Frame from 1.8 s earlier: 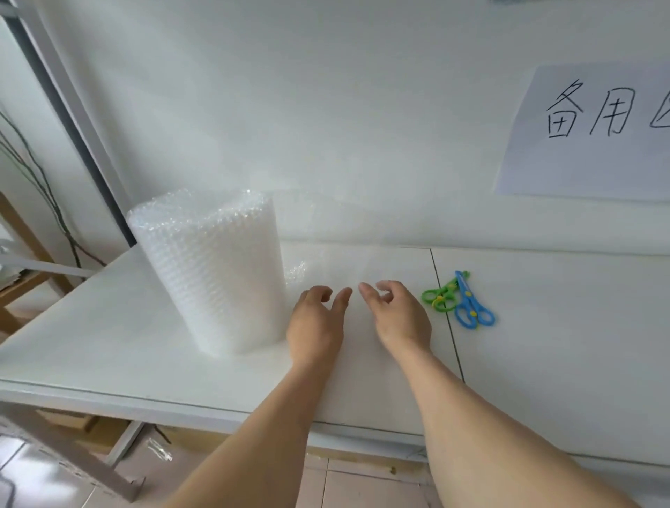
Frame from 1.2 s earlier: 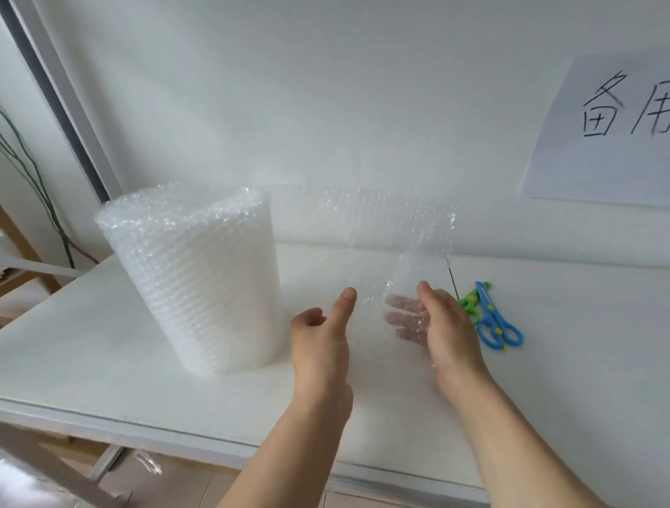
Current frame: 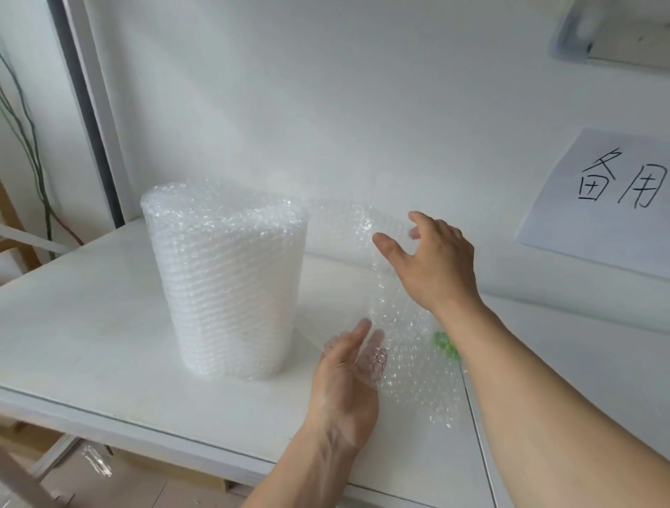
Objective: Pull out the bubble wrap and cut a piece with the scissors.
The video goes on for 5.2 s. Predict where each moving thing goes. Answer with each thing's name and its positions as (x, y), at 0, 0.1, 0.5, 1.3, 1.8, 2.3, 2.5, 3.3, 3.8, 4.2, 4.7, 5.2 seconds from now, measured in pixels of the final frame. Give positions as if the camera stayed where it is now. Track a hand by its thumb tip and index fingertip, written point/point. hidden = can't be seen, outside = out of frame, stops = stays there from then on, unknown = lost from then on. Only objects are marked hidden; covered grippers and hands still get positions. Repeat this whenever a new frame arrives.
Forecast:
bubble wrap roll: (227, 283) (230, 281) (249, 277) (238, 281) (226, 272) (213, 272) (214, 271) (204, 270) (206, 268) stops
blue scissors: (479, 358) (479, 358) (479, 358) (479, 358) (479, 358) (479, 358) (477, 341) (482, 349) (410, 371) (403, 378) (400, 374) (393, 359)
left hand: (369, 328)/(363, 325) (354, 322)/(358, 318) (334, 313)/(343, 316) (331, 311)/(334, 305) (345, 316)/(345, 310) (334, 309)/(343, 314) (350, 315)/(351, 318) (353, 315)/(352, 316) (360, 314)/(361, 330) (365, 317)/(366, 321) (374, 311)/(373, 316) (374, 311)/(372, 319)
right hand: (380, 232)/(409, 214) (382, 233)/(403, 232) (400, 235)/(419, 256) (362, 208)/(371, 222) (378, 221)/(403, 195) (413, 333)/(431, 317) (473, 340)/(486, 337) (484, 360)/(485, 353) (406, 378)/(404, 376) (401, 395)/(390, 399) (418, 394)/(379, 401) (396, 366)/(373, 373)

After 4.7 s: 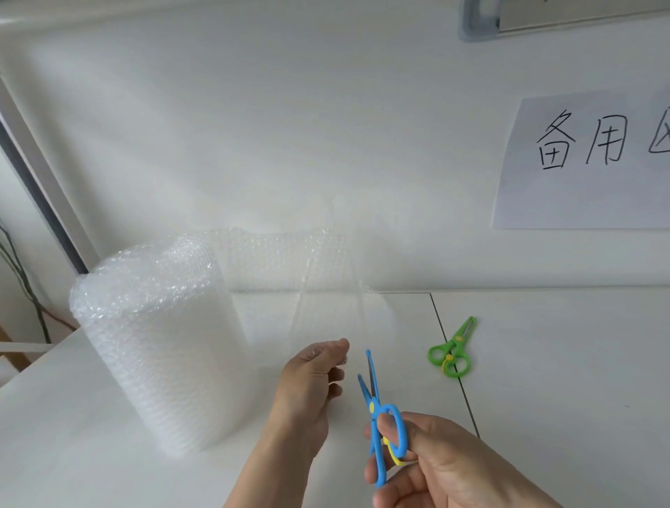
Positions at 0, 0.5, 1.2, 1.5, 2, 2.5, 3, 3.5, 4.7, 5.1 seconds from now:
blue scissors: (377, 414) (375, 394) (376, 385) (383, 383) (379, 375) (384, 370) (390, 362) (394, 357) (419, 332) (424, 324)
left hand: (347, 344)/(347, 350) (345, 345)/(345, 355) (344, 345)/(351, 346) (350, 347)/(354, 348) (350, 343)/(369, 347) (352, 343)/(374, 348) (356, 343)/(378, 346) (358, 346)/(369, 349) (382, 360)/(385, 364) (387, 367)/(389, 370)
right hand: (376, 447)/(359, 452) (359, 412)/(348, 419) (365, 390)/(349, 412) (374, 391)/(358, 410) (363, 371)/(356, 402) (359, 374)/(360, 396) (363, 369)/(364, 386) (371, 371)/(373, 389) (408, 344)/(404, 368) (413, 329)/(400, 347)

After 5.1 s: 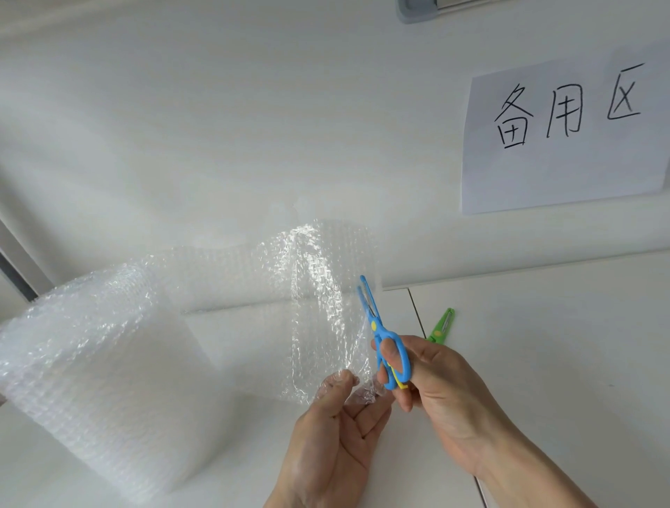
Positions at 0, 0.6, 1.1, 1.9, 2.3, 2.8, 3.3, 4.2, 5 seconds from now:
bubble wrap roll: (110, 377) (115, 378) (119, 375) (124, 375) (119, 378) (118, 376) (119, 375) (129, 376) (136, 375)
blue scissors: (380, 331) (388, 314) (381, 301) (396, 278) (393, 273) (395, 267) (396, 264) (452, 343) (467, 372)
left hand: (358, 377)/(360, 379) (361, 381)/(362, 386) (359, 379)/(361, 383) (364, 386)/(363, 394) (359, 391)/(362, 396) (358, 399)/(359, 406) (356, 402)/(357, 411) (351, 395)/(355, 402) (354, 395)/(364, 402)
right hand: (373, 337)/(366, 355) (390, 324)/(375, 342) (381, 312)/(367, 331) (400, 286)/(383, 307) (394, 277)/(382, 296) (398, 268)/(384, 287) (398, 271)/(385, 283) (454, 357)/(469, 362) (473, 393)/(487, 384)

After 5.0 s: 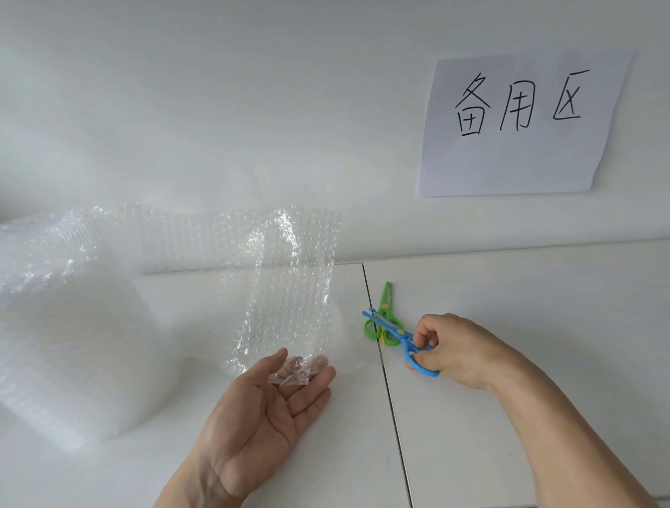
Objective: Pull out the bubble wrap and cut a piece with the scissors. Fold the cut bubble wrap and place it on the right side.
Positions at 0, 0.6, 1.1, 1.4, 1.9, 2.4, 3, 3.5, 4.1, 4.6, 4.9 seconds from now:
bubble wrap roll: (71, 330) (69, 331) (46, 336) stops
cut piece of bubble wrap: (351, 340) (351, 340) (351, 340) (332, 393) (310, 454) (319, 471) (304, 413) (312, 428) (313, 428) (297, 430) (313, 442)
left hand: (295, 355)/(304, 361) (313, 369)/(330, 357) (320, 378)/(319, 368) (311, 375)/(308, 392) outside/(288, 422) outside (258, 449)/(277, 460) (272, 453)/(268, 465) (274, 440)/(243, 468) outside/(298, 439) (289, 471)/(266, 503)
right hand: (406, 358)/(418, 350) (409, 339)/(408, 349) (406, 331)/(416, 334) (350, 427)/(342, 359) (342, 483)/(356, 459) (374, 487)/(339, 471) (395, 455)/(347, 434) (359, 415)/(357, 442) (351, 475)/(342, 444) (345, 476)/(340, 458) (358, 432)/(365, 468)

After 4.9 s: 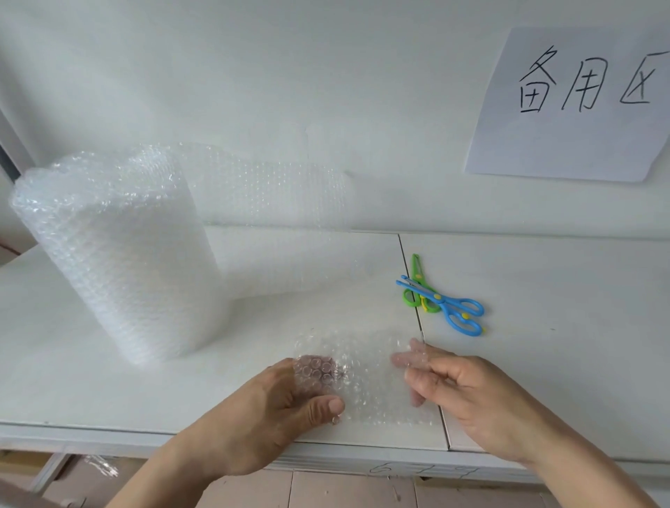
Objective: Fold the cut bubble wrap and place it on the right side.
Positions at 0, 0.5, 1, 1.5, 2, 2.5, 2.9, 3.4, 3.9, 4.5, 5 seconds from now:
cut piece of bubble wrap: (364, 377) (365, 368) (362, 372) (360, 375) (351, 381) (348, 374) (366, 374) (432, 348) (587, 276) (586, 268) (579, 268)
left hand: (349, 393)/(322, 421) (326, 368)/(313, 324) (328, 379)/(342, 343) (356, 385)/(333, 376) (345, 382)/(333, 329) (325, 394)/(319, 340) (330, 392)/(315, 344) (366, 378)/(352, 367) (510, 280)/(487, 292) (561, 259)/(540, 262) (422, 285)/(409, 291)
right hand: (406, 373)/(409, 405) (397, 352)/(431, 376) (392, 359)/(425, 382) (383, 371)/(373, 344) (369, 417)/(363, 345) (365, 389)/(368, 352) (370, 402)/(424, 386) (427, 378)/(438, 372) (576, 288)/(584, 290) (617, 272)/(638, 271) (489, 279)/(487, 278)

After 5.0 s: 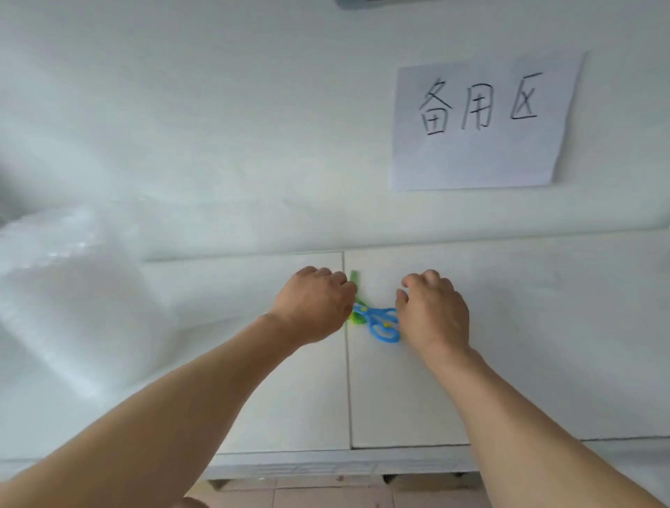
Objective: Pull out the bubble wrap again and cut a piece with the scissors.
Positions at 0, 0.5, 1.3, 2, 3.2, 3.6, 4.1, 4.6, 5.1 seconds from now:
bubble wrap roll: (82, 304) (82, 304) (82, 304) (93, 286) (105, 283) (103, 284) (98, 283) (111, 278) (109, 280)
blue scissors: (375, 318) (375, 318) (375, 318) (375, 318) (375, 318) (375, 318) (373, 314) (384, 323) (355, 362)
left hand: (344, 300)/(334, 307) (246, 333)/(232, 303) (199, 317)/(212, 317) (170, 311)/(191, 327) (206, 312)/(205, 317) (232, 301)/(242, 307) (216, 291)/(236, 292) (251, 283)/(262, 289) (273, 284)/(282, 283)
right hand: (405, 290)/(408, 288) (258, 310)/(280, 283) (254, 327)/(279, 351) (218, 259)/(239, 246) (269, 241)/(278, 254) (316, 250)/(324, 247) (392, 323)/(392, 312) (387, 338)/(388, 312) (347, 382)/(351, 363)

